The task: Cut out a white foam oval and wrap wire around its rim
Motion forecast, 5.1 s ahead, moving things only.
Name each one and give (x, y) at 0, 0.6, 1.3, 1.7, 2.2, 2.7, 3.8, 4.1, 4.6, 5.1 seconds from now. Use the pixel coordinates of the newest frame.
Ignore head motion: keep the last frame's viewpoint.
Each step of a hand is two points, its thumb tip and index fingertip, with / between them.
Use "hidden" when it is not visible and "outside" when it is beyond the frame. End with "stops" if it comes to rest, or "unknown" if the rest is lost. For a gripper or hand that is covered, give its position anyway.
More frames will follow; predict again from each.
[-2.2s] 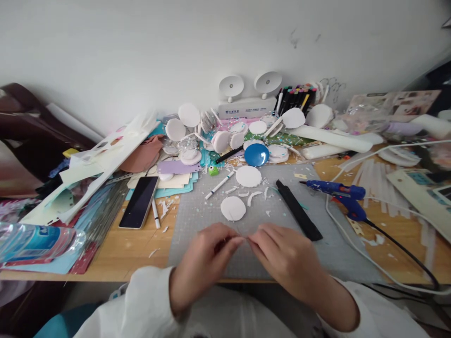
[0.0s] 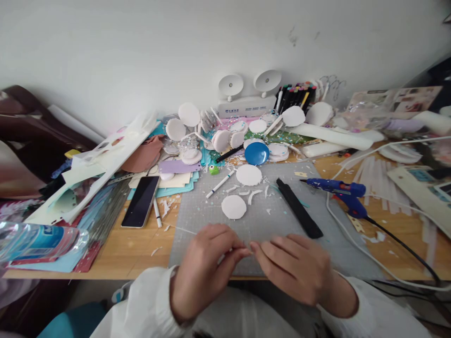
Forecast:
thin silver wire: (250, 250) (253, 251) (254, 246) (250, 244) (250, 241) (247, 240) (247, 240) (253, 276) (250, 245) (249, 245)
left hand: (250, 249)/(247, 258) (246, 248)/(247, 256) (245, 247)/(249, 249) (237, 243)/(240, 252) (241, 244)/(246, 246) (241, 238)/(238, 250) (239, 244)/(246, 241) (248, 274)/(251, 284) (244, 254)/(248, 248) (239, 241)/(236, 255)
right hand: (259, 252)/(255, 255) (257, 249)/(256, 256) (270, 248)/(260, 256) (265, 245)/(256, 245) (261, 240)/(259, 247) (264, 245)/(257, 248) (260, 242)/(255, 248) (271, 268)/(256, 268) (264, 248)/(254, 251) (257, 255)/(253, 248)

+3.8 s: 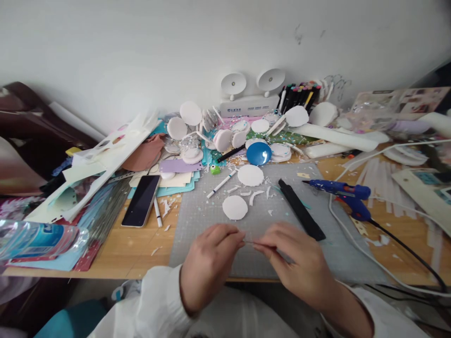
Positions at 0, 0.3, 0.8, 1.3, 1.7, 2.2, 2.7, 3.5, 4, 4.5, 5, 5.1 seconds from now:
thin silver wire: (249, 242) (255, 279) (252, 248) (250, 247) (251, 243) (253, 250) (251, 249) (245, 253) (248, 251) (249, 244) (250, 250) (250, 258)
left hand: (241, 246)/(248, 242) (250, 278)/(253, 287) (246, 256)/(249, 251) (241, 243)/(237, 257) (244, 239)/(242, 239) (246, 249)/(242, 264) (242, 247)/(242, 256) (242, 246)/(234, 261) (239, 245)/(234, 260) (237, 245)/(234, 229) (237, 247)/(239, 255) (243, 260)/(239, 276)
right hand: (262, 244)/(257, 250) (274, 272)/(258, 271) (267, 250)/(255, 253) (259, 257)/(254, 250) (263, 241)/(267, 256) (264, 244)/(261, 249) (261, 244)/(265, 250) (262, 259)/(254, 263) (256, 254)/(258, 255) (263, 243)/(261, 247) (269, 257)/(258, 249) (271, 262)/(260, 255)

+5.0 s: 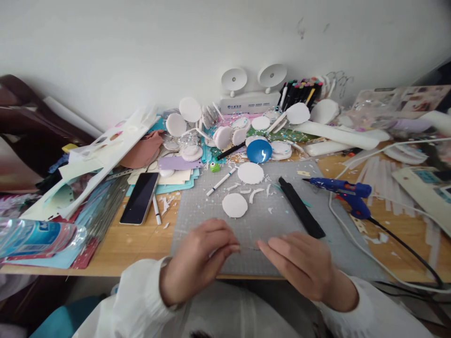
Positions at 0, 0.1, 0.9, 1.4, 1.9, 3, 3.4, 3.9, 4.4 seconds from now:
thin silver wire: (250, 248) (251, 255) (252, 252) (256, 244) (246, 246) (249, 231) (242, 235) (242, 234) (241, 239)
left hand: (237, 245)/(239, 253) (243, 257)/(239, 273) (245, 253)/(239, 259) (238, 256)/(253, 245) (241, 238)/(232, 255) (239, 228)/(232, 239) (225, 241)/(232, 232) (224, 244)/(230, 234) (219, 250)/(229, 236)
right hand: (270, 254)/(258, 246) (271, 259)/(261, 253) (264, 244)/(264, 244) (270, 240)/(266, 249) (266, 259)/(254, 257) (263, 231)/(263, 238) (256, 234)/(261, 245) (260, 231)/(255, 223) (253, 241)/(256, 243)

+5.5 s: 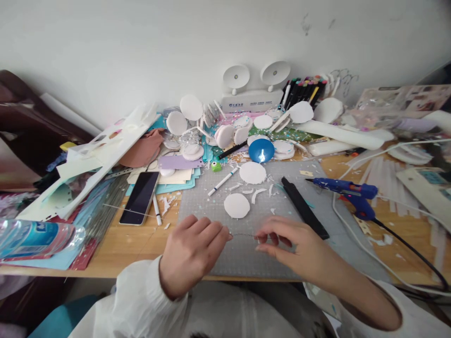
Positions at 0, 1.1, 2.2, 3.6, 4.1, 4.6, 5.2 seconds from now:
thin silver wire: (244, 235) (245, 238) (246, 233) (243, 237) (247, 238) (246, 233) (247, 244)
left hand: (231, 236)/(226, 238) (232, 246)/(234, 239) (225, 240)/(235, 242) (221, 237)/(230, 237) (227, 236)/(226, 246) (220, 237)/(230, 229) (226, 237)/(227, 246)
right hand: (259, 241)/(258, 241) (265, 235)/(259, 239) (272, 233)/(261, 228) (265, 240)/(262, 245) (287, 248)/(264, 238) (270, 232)/(269, 239) (282, 244)/(266, 247)

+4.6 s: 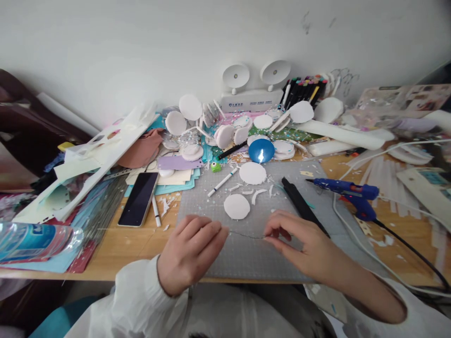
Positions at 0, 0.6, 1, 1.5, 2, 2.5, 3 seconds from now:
thin silver wire: (247, 236) (247, 247) (252, 262) (250, 242) (247, 240) (248, 246) (248, 248)
left hand: (220, 240)/(230, 231) (226, 240)/(227, 249) (233, 269)/(229, 273) (224, 243)/(234, 238) (233, 240)/(240, 241) (234, 250)/(244, 248) (238, 245)/(239, 259)
right hand: (270, 234)/(270, 241) (283, 246)/(267, 250) (306, 281)/(272, 274) (269, 250)/(260, 242) (272, 246)/(256, 244) (277, 250)/(254, 245) (276, 256)/(255, 243)

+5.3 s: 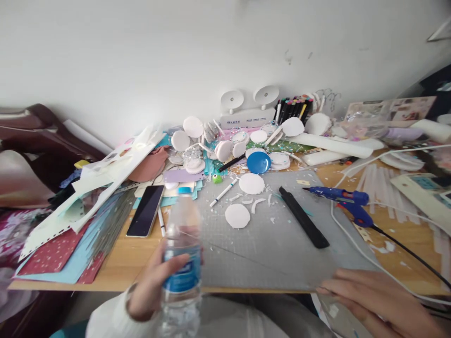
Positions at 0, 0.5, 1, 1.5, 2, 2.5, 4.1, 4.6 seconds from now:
thin silver wire: (261, 264) (272, 276) (290, 296) (262, 268) (244, 250) (253, 258) hidden hidden
clear water bottle with blue cap and label: (182, 268) (229, 281) outside (213, 263) (226, 247) (229, 244) hidden (253, 331)
left hand: (182, 252)/(191, 236) (217, 235)/(250, 250) (195, 324)/(240, 312) (239, 263)/(230, 238) (244, 258)/(234, 231) (243, 255)/(235, 236) unknown

